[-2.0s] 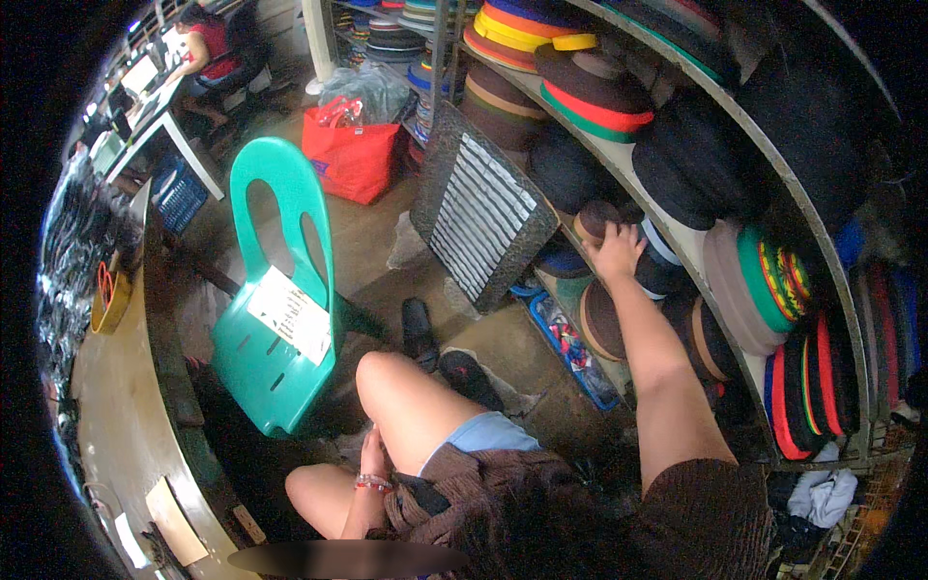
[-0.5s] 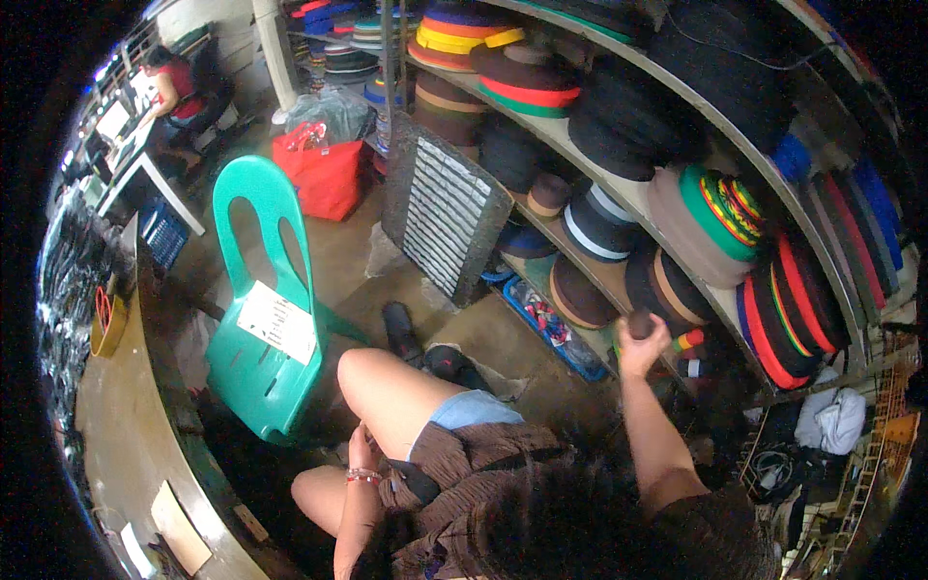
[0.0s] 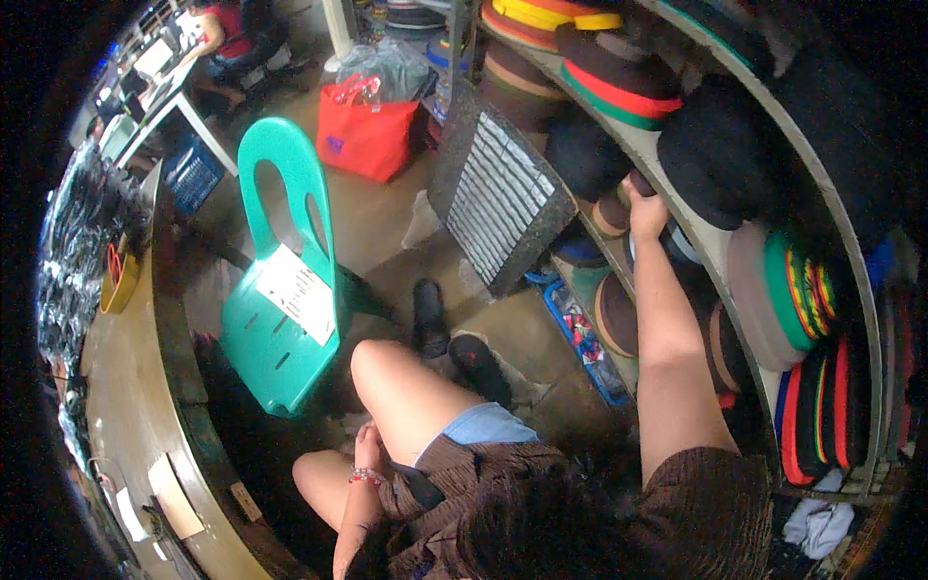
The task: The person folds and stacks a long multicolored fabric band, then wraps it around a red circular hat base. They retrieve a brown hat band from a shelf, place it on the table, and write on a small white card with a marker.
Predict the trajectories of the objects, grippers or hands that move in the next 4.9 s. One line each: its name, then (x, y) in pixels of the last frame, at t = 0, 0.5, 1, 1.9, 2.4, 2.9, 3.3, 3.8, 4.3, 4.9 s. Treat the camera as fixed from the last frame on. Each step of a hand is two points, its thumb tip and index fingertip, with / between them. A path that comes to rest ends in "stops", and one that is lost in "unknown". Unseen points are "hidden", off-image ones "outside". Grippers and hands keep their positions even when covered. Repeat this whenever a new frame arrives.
large green, tan and brown webbing roll: (616, 315) (616, 315) (615, 323) (599, 330) (453, 313) outside hidden hidden outside outside
left hand: (373, 422)/(383, 420) (381, 425)/(384, 423) (386, 441)/(382, 431) (373, 398)/(373, 390) (370, 363)/(374, 333) outside/(246, 560) (461, 549)/(471, 546) (515, 505)/(531, 500) (520, 443)/(537, 428) (476, 499)/(490, 489)
right hand: (619, 181)/(649, 183) (599, 330)/(591, 332) (646, 339)/(632, 340) (639, 357)/(617, 358) (553, 347)/(539, 315) unknown

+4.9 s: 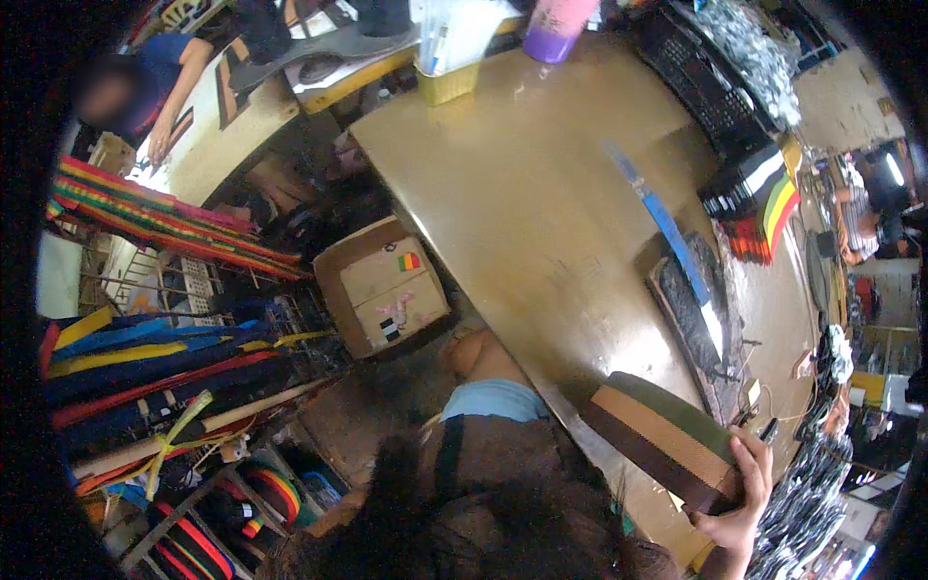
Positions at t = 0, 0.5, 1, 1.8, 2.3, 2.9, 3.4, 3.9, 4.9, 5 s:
large green, tan and brown webbing roll: (664, 439) (718, 418) (729, 405) (669, 413) (641, 436) (653, 446) (638, 437) (640, 347) (744, 497) (748, 494)
left hand: (420, 426)/(408, 422) (456, 401)/(445, 392) (456, 392)/(449, 384) (682, 518)/(756, 494) (689, 522)/(734, 511) (684, 515)/(731, 508) (686, 515)/(734, 496) (640, 386)/(655, 302) (673, 452)/(675, 448) (665, 442)/(667, 438)
right hand: (690, 502)/(734, 439) (713, 517)/(800, 446) (722, 511)/(787, 437) (698, 529)/(756, 492) (730, 525)/(739, 525) (795, 459)/(794, 460) (773, 425)/(776, 426) (620, 477)/(652, 418) (735, 533)/(730, 511) (740, 527)/(736, 504)

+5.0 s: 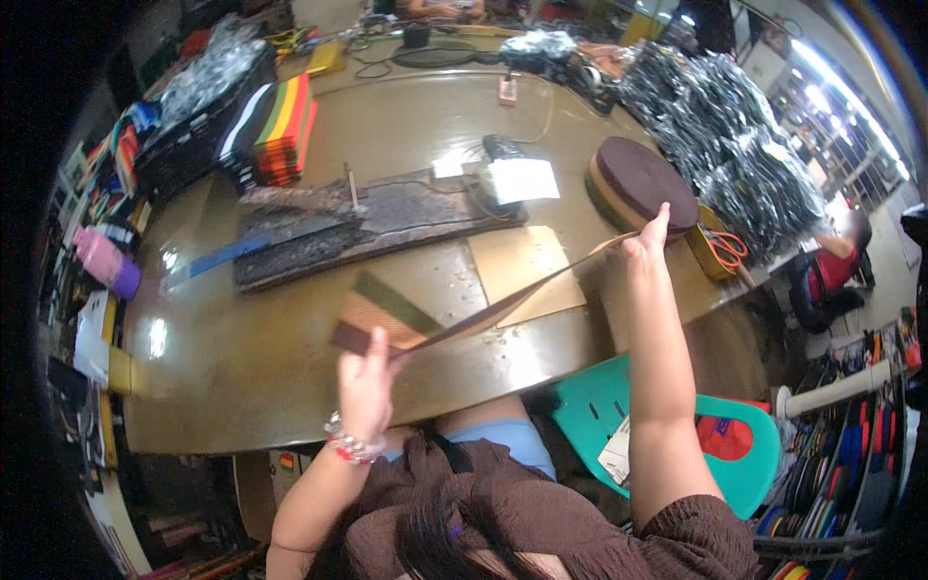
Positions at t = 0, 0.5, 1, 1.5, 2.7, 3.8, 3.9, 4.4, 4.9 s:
large green, tan and brown webbing roll: (641, 188) (596, 169) (567, 164) (581, 166) (611, 165) stops
left hand: (369, 332)/(377, 325) (196, 388)/(166, 363) (192, 372)/(183, 353) (190, 367)/(185, 357) (192, 423)/(185, 394) (185, 439)/(177, 421) (189, 437)/(177, 423) (389, 481)/(387, 472) (417, 460)/(408, 455)
right hand: (669, 207)/(640, 207) (607, 274)/(624, 253) (612, 279)/(625, 265) (609, 279)/(623, 273) (626, 291)/(623, 273) (623, 294)/(618, 277) (623, 305)/(620, 291) (489, 469)/(473, 447) (519, 473)/(529, 462)

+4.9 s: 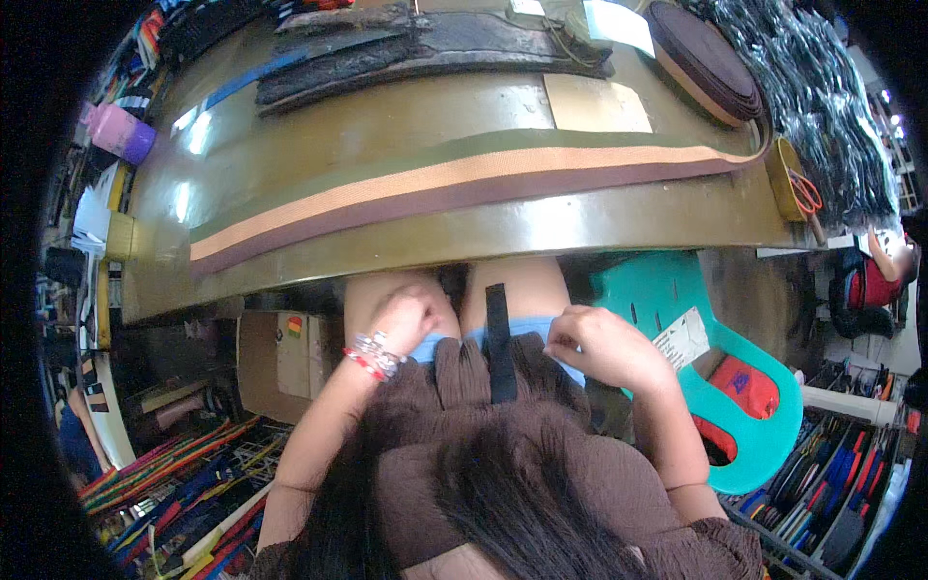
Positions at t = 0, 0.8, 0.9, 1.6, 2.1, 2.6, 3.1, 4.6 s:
left hand: (435, 324)/(426, 317) (361, 438)/(400, 430) (359, 451)/(396, 445) (414, 232)/(414, 184) (438, 219)/(426, 168) (360, 211)/(340, 172) (278, 209)/(260, 183) (291, 195)/(267, 178)
right hand: (556, 356)/(569, 346) (738, 516)/(600, 490) (715, 476)/(595, 460) (625, 212)/(640, 192) (665, 160)/(690, 147) unknown

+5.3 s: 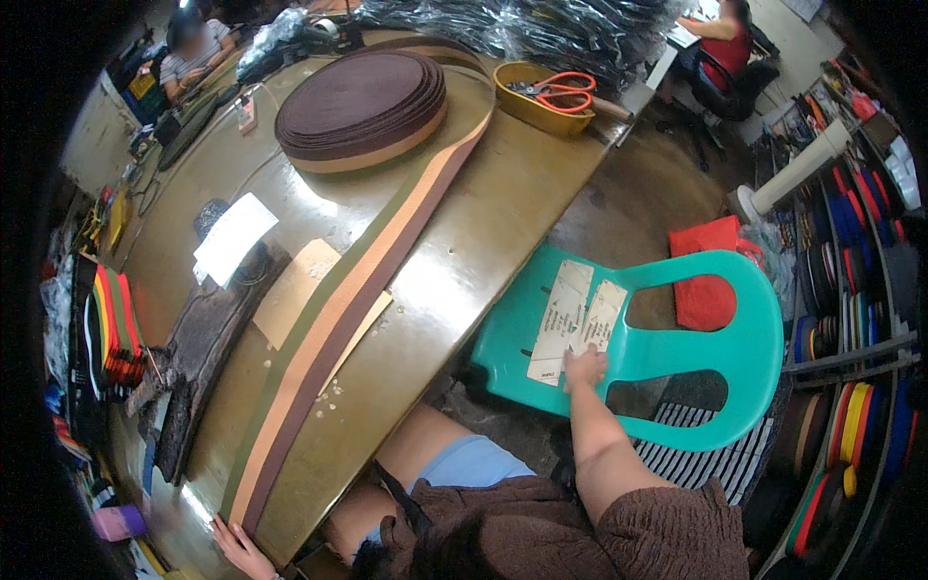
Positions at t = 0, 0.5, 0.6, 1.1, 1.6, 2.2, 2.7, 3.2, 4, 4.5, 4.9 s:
white template card with handwriting: hidden hidden hidden hidden hidden (300, 412) (208, 523) (216, 504) (289, 412) (285, 432) (286, 431)
white marking pen: hidden hidden hidden hidden hidden outside (202, 543) (247, 494) (372, 317) (285, 480) (285, 482)
left hand: (232, 526)/(214, 516) (246, 527)/(223, 517) (247, 526)/(224, 517) (232, 535)/(217, 528) outside outside (188, 552)/(182, 545) (227, 520)/(206, 504) (266, 496)/(249, 485) (275, 510)/(264, 504) (282, 521)/(271, 509)
right hand: (564, 360)/(593, 348) (564, 348)/(589, 342) (557, 344)/(584, 338) (569, 348)/(573, 330) (556, 243)/(558, 243) (269, 491)/(270, 481) (255, 520)/(252, 517) (263, 498)/(270, 483) (347, 308)/(335, 290) (288, 496)/(269, 480) (287, 493)/(266, 480)

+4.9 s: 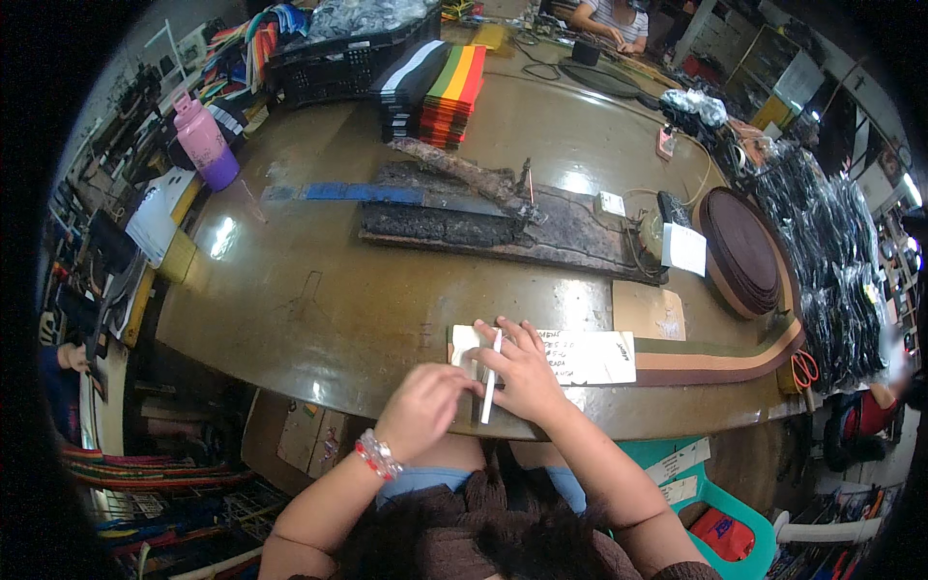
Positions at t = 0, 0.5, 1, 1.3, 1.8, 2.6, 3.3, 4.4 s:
white marking pen: (490, 377) (627, 375) (699, 364) (687, 303) (668, 299) (666, 295) (675, 297) (676, 296)
left hand: (453, 396)/(464, 381) (472, 411)/(486, 377) (473, 416)/(499, 381) (476, 413)/(497, 383) stops
right hand: (474, 383)/(475, 356) (596, 389)/(608, 353) (691, 346)/(681, 326) (682, 282)/(690, 279) (663, 286)/(671, 275) (662, 285)/(669, 274) (670, 287)/(677, 276) (671, 286)/(678, 276)

